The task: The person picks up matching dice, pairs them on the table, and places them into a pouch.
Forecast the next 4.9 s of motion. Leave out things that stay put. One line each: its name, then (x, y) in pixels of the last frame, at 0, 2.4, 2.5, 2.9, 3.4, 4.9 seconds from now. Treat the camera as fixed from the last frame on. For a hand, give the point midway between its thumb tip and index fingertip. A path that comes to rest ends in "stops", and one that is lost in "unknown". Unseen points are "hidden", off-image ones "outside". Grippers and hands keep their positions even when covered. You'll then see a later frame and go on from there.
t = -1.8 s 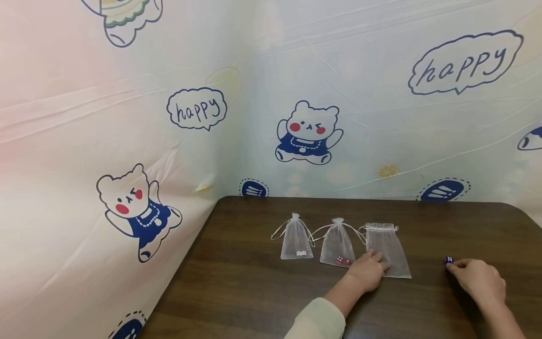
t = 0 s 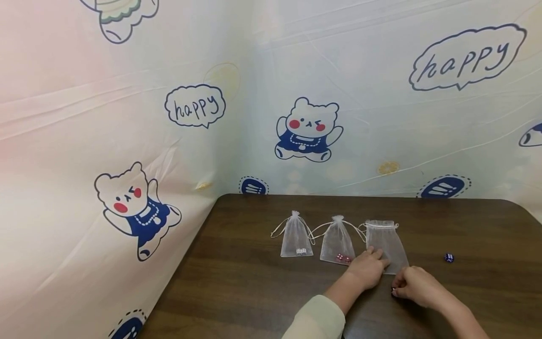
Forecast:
blue die with white pips: (449, 257) hidden (449, 258) (446, 257) (442, 256) (404, 290)

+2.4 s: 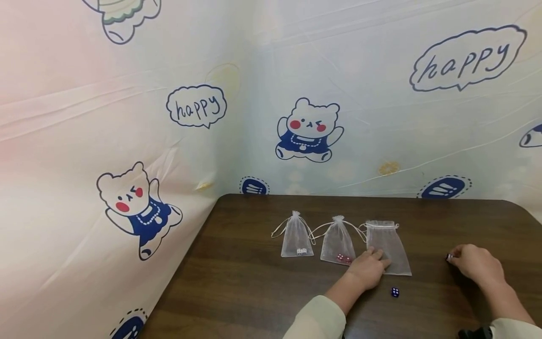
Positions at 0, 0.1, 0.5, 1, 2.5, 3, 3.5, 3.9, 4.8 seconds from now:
blue die with white pips: hidden (449, 258) (447, 257) (442, 256) (404, 290) stops
left hand: (379, 266) (379, 266) (379, 266) (379, 265) (379, 266) (378, 266) (378, 268) (371, 267) (375, 248)

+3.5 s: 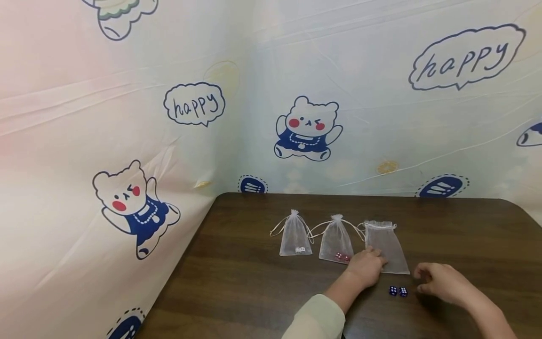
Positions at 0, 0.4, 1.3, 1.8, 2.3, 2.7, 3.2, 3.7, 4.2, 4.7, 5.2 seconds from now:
sheer white drawstring pouch: (386, 247) (387, 249) (391, 238) (384, 246) (384, 261) (386, 254) (374, 262) (374, 262) (355, 258) (351, 249) (350, 247)
left hand: (376, 266) (369, 266) (374, 247) (367, 259) (370, 275) (362, 259) (337, 226) (343, 250) (339, 243) (334, 236) (333, 236)
right hand: (409, 284) (413, 280) (409, 253) (397, 247) (386, 248) (394, 239) (381, 253) (373, 258) (372, 256) (383, 263) (389, 272)

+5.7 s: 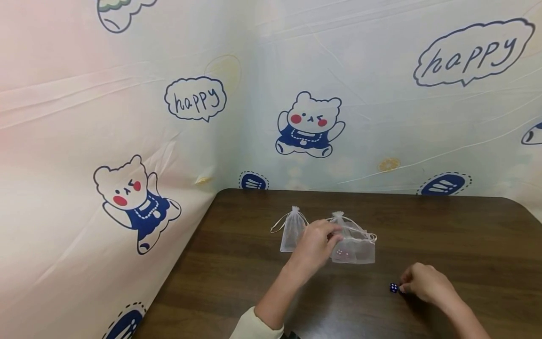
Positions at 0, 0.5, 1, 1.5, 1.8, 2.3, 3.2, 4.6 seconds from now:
sheer white drawstring pouch: (353, 246) (354, 249) (354, 252) (354, 255) (354, 257) (356, 259) (357, 262) (352, 256)
blue die with white pips: (402, 288) (404, 274) (406, 260) (411, 240) (410, 233) (389, 232) (357, 272) (346, 271)
left hand: (337, 235) (337, 237) (338, 239) (339, 241) (340, 243) (342, 245) (347, 250) (342, 243)

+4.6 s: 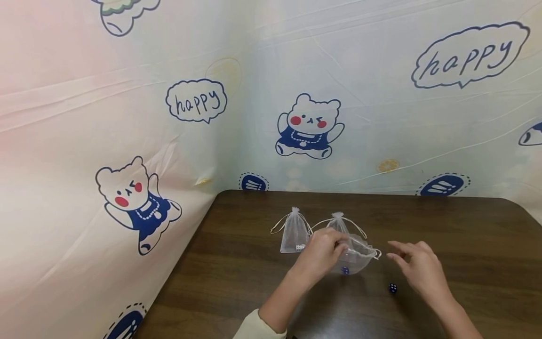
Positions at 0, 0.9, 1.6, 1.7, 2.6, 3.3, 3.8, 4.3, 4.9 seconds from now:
blue die with white pips: (393, 287) (393, 287) (393, 288) (393, 288) (394, 269) (398, 242) (399, 236) (390, 234) (372, 239)
right hand: (381, 251) (380, 284) (384, 288) (384, 289) (384, 270) (392, 245) (393, 239) (384, 236) (364, 241)

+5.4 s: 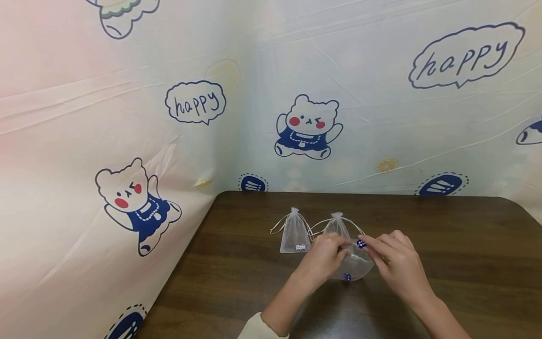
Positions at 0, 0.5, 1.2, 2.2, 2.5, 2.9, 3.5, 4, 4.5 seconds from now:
blue die with white pips: (361, 244) (344, 275) (349, 275) hidden hidden (346, 274) (356, 273) (361, 271) (364, 268)
blue die with white pips: (347, 277) (337, 277) (343, 275) hidden hidden (341, 276) (351, 275) (355, 273) (358, 268)
right hand: (356, 245) (360, 243) (368, 247) (362, 266) (362, 264) (362, 263) (372, 252) (378, 246) (382, 243)

